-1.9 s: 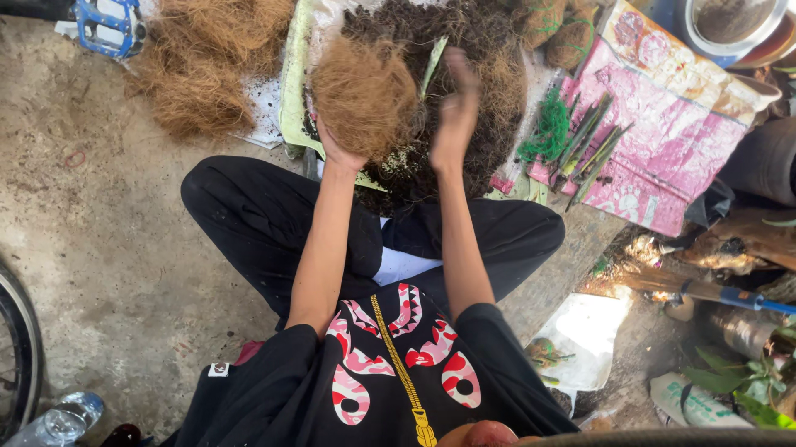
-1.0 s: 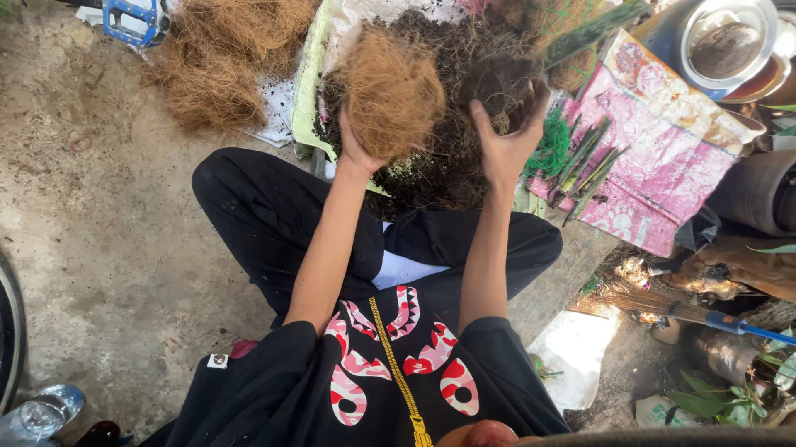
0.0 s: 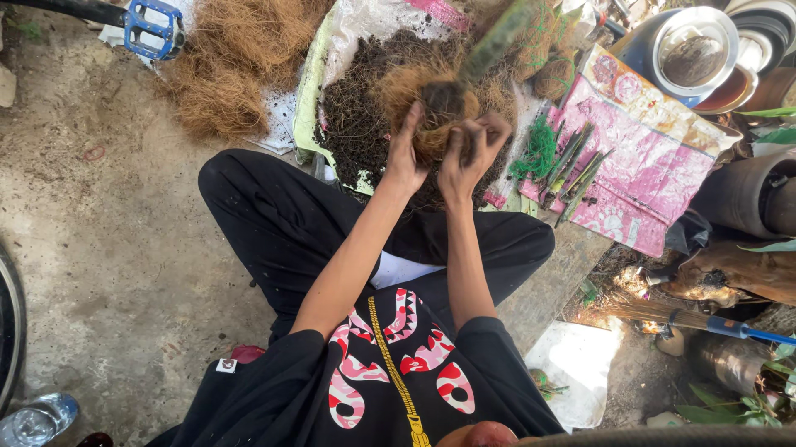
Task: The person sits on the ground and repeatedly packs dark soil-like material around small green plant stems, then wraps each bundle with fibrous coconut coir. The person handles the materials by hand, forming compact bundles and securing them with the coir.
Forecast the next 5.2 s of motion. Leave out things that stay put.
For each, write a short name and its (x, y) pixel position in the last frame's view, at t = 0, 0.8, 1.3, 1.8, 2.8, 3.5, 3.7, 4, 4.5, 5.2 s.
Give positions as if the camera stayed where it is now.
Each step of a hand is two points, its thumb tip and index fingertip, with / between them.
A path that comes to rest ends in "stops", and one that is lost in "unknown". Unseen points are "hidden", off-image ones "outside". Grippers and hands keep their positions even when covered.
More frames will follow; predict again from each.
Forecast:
wad of brown coconut coir: (429, 114) (451, 120) (443, 128) (419, 131) (424, 142) (433, 157) (427, 163) (420, 145) (419, 158) (430, 172)
green plant stem with soil root ball: (458, 84) (448, 92) (435, 96) (399, 96) (396, 113) (422, 126) (422, 123) (402, 117) (403, 128) (424, 138)
left hand: (413, 111)/(423, 101) (455, 135)/(436, 87) (448, 121)/(438, 92) (427, 111)/(418, 98) (419, 113)/(414, 101) (443, 151)/(436, 120) (442, 139)/(438, 128) (422, 127)/(422, 120) (434, 162)/(425, 130) (448, 163)/(447, 139)
right hand: (453, 126)/(464, 121) (479, 108)/(503, 89) (465, 125)/(458, 105) (453, 155)/(459, 124) (422, 148)/(446, 123) (462, 150)/(459, 137) (464, 155)/(449, 135) (419, 167)/(431, 144) (451, 145)/(467, 123) (461, 163)/(436, 145)

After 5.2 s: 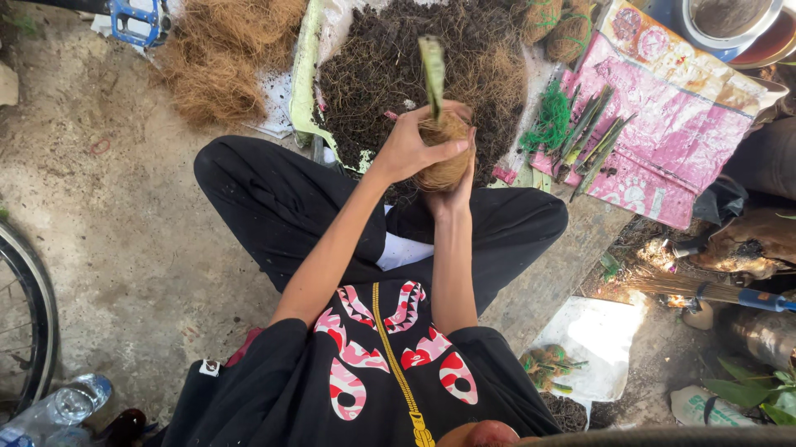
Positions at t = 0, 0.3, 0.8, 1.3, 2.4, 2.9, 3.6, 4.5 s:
wad of brown coconut coir: (444, 154) (427, 136) (440, 149) (433, 128) (432, 153) (432, 142) (415, 142) (426, 154)
green plant stem with soil root ball: (437, 117) (410, 98) (439, 105) (407, 90) (427, 113) (407, 111) (382, 108) (407, 115)
left hand: (462, 145)/(461, 118) (438, 107)/(432, 100) (459, 136)/(451, 102) (438, 112)/(425, 88) (447, 150)/(441, 123) (434, 129)/(427, 102) (402, 107)/(400, 95) (441, 165)/(426, 112)
right hand: (478, 142)/(451, 124) (471, 155)/(461, 122) (477, 139)/(451, 125) (429, 151)/(459, 127) (465, 145)/(432, 135) (433, 160)/(452, 127) (413, 187)/(448, 140) (467, 146)/(447, 116)

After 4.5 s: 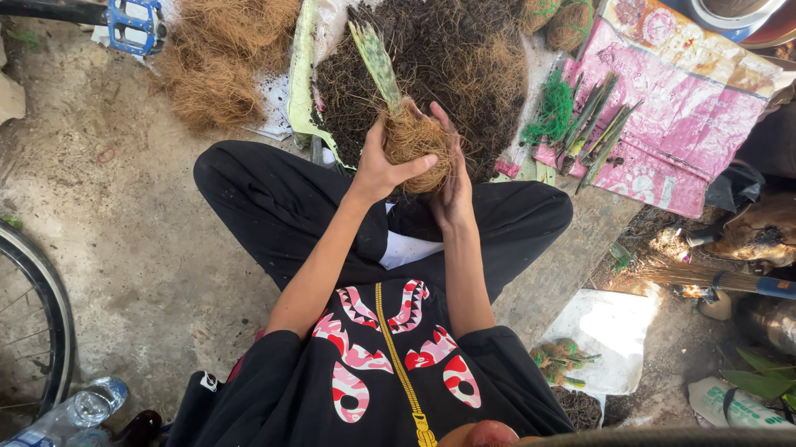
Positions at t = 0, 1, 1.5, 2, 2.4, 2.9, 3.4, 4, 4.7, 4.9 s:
wad of brown coconut coir: (418, 150) (409, 138) (410, 146) (423, 164) (426, 146) (423, 161) (412, 146) (419, 148) (426, 156) (433, 165)
green plant stem with soil root ball: (397, 112) (382, 99) (385, 106) (405, 123) (389, 114) (400, 119) (377, 112) (385, 117) (389, 122) (405, 136)
left hand: (433, 161)/(417, 108) (413, 130)/(406, 111) (411, 137)/(402, 107) (434, 158)/(436, 128) (421, 121)/(421, 101) (431, 147)/(431, 120) (396, 114)/(402, 103) (434, 171)/(417, 112) (428, 151)/(426, 117) (440, 160)/(442, 130)
right hand: (459, 140)/(438, 110) (397, 196)/(414, 160) (424, 155)/(424, 123) (464, 141)/(438, 122) (417, 175)/(450, 131) (464, 149)/(430, 136) (399, 180)/(435, 142) (461, 160)/(464, 135) (445, 181)/(460, 145) (471, 163)/(441, 148)

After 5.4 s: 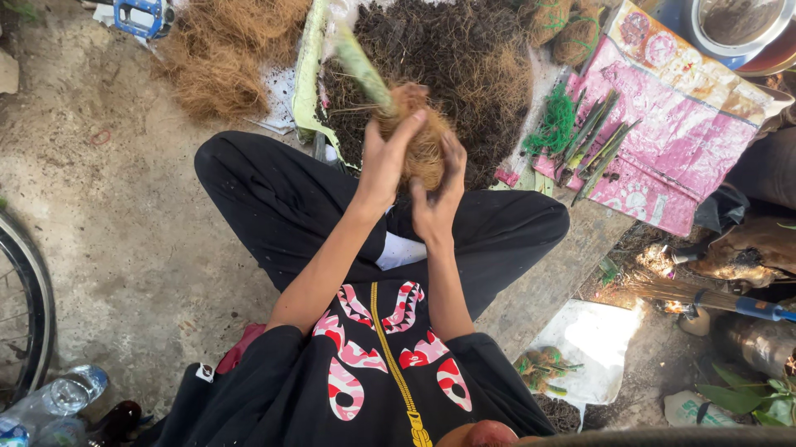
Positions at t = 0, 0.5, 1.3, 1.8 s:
wad of brown coconut coir: (419, 144) (421, 170) (436, 154) (426, 156)
green plant stem with soil root ball: (391, 109) (399, 128) (410, 118) (420, 105)
left hand: (420, 121)/(418, 99) (429, 146)/(434, 133) (440, 179)/(436, 128) (421, 172)/(408, 111)
right hand: (427, 175)/(455, 134) (466, 156)/(443, 135) (480, 181)/(466, 151) (452, 161)/(421, 156)

